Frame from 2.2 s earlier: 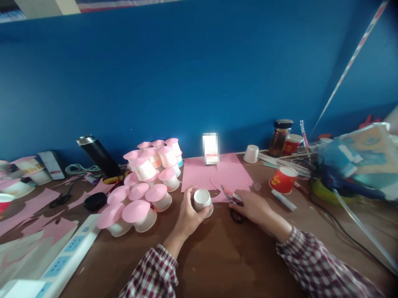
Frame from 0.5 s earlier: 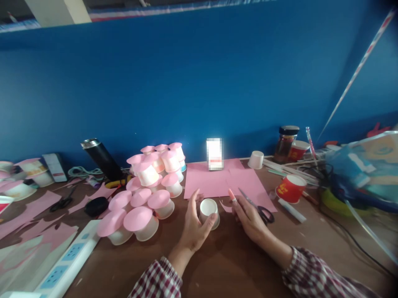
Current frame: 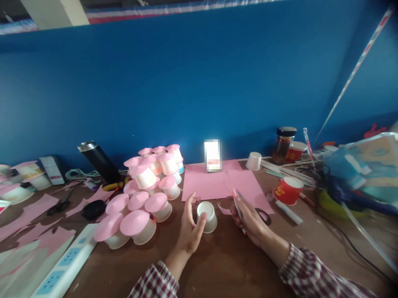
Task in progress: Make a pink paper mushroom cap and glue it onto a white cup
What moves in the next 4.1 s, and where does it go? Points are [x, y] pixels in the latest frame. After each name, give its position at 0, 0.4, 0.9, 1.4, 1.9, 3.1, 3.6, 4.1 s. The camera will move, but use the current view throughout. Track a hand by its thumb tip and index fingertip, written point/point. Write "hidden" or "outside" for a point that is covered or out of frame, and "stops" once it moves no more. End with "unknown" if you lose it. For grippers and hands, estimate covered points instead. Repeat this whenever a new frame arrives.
white marker pen: [239, 213] [241, 218] [242, 219] hidden hidden hidden hidden [272, 249]
coral marker cap: [235, 195] [235, 197] [236, 197] [220, 238] [224, 221] [221, 231] outside [175, 266]
left hand: [204, 212]/[195, 193] [201, 210]/[196, 193] [202, 210]/[197, 195] [220, 244]/[225, 227] [224, 225]/[234, 222] [224, 237]/[230, 233] unknown
right hand: [238, 197]/[231, 204] [235, 196]/[231, 203] [235, 195]/[231, 205] [224, 248]/[214, 246] [230, 240]/[214, 219] [222, 240]/[212, 234] outside [262, 250]/[257, 237]

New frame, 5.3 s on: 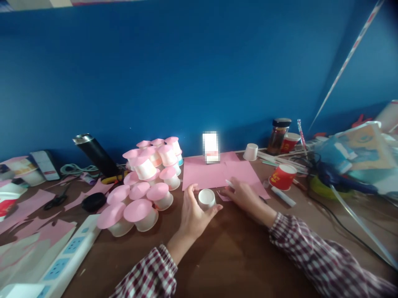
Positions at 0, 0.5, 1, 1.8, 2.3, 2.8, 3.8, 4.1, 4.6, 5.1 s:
white paper cup: [206, 200] [205, 200] [203, 199] [204, 200] [206, 200] [205, 201] [203, 198] [202, 194] stops
white marker pen: [231, 185] [231, 186] [237, 192] [225, 196] [224, 196] [223, 197] [223, 198] [225, 197] [223, 202] [227, 206]
left hand: [218, 205]/[198, 186] [212, 207]/[197, 191] [208, 207]/[199, 192] [210, 208]/[201, 191] [212, 208]/[204, 192] [210, 206]/[203, 191] [209, 204]/[199, 190] [206, 199]/[195, 188] [189, 191]/[196, 191] [193, 190]/[200, 189]
right hand: [225, 190]/[230, 189] [226, 187]/[230, 188] [231, 191]/[228, 193] [220, 199]/[219, 195] [219, 198]/[218, 198] [218, 199]/[217, 199] [218, 201]/[223, 181] [220, 198]/[221, 197] [222, 203]/[219, 198] [226, 206]/[222, 195]

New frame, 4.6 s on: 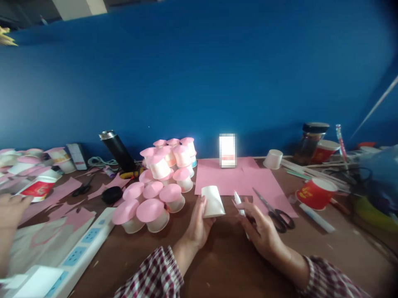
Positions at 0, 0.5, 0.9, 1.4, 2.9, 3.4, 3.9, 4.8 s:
white paper cup: [213, 201] [216, 201] [211, 203] [216, 203] [224, 208] stops
white marker pen: [242, 214] [247, 221] [262, 227] [264, 225] [259, 222] stops
left hand: [203, 197]/[211, 197] [208, 196]/[215, 196] [203, 193]/[219, 195] [208, 197]/[218, 196] [216, 201]/[227, 204] stops
right hand: [241, 216]/[237, 209] [246, 220]/[241, 207] [250, 224]/[244, 218] [250, 220]/[244, 211] [249, 220]/[242, 213] stops

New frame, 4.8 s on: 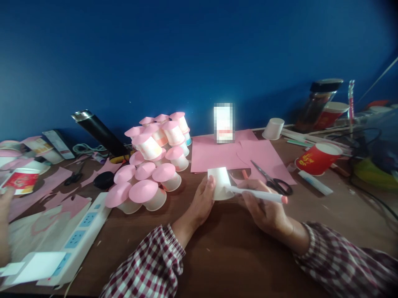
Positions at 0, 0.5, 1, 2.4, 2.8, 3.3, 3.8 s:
white marker pen: [257, 194] [257, 196] [259, 193] [258, 189] [260, 185] stops
right hand: [244, 193]/[239, 187] [244, 196]/[240, 193] [247, 193]/[242, 188] [247, 189]/[242, 183] [250, 184]/[245, 185] [251, 182]/[245, 181] [250, 183]/[246, 187]

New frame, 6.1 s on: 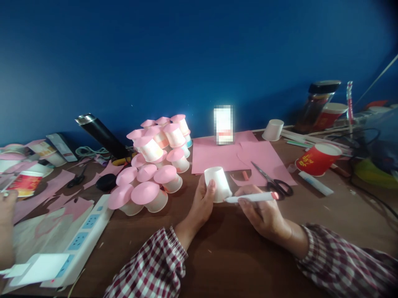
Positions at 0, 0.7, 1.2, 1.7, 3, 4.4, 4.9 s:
white marker pen: [252, 197] [254, 193] [255, 189] [255, 186] [246, 188] hidden hidden
left hand: [214, 180]/[220, 178] [211, 179]/[217, 173] [210, 180]/[214, 173] [207, 181]/[208, 172] unknown
right hand: [241, 198]/[237, 199] [243, 195]/[240, 196] [246, 191]/[242, 193] [248, 187]/[243, 189] [239, 188]/[233, 179] unknown

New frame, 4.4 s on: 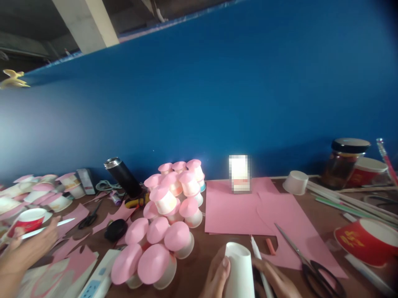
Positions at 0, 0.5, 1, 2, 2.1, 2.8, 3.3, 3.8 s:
white paper cup: [239, 270] [239, 267] [238, 282] [241, 245] [241, 247] [240, 253] stops
white marker pen: hidden hidden [262, 274] [300, 274] [308, 281] outside outside [290, 291]
left hand: [225, 266]/[229, 245] [147, 208]/[161, 195] [143, 248]/[164, 222] [229, 239]/[238, 234] unknown

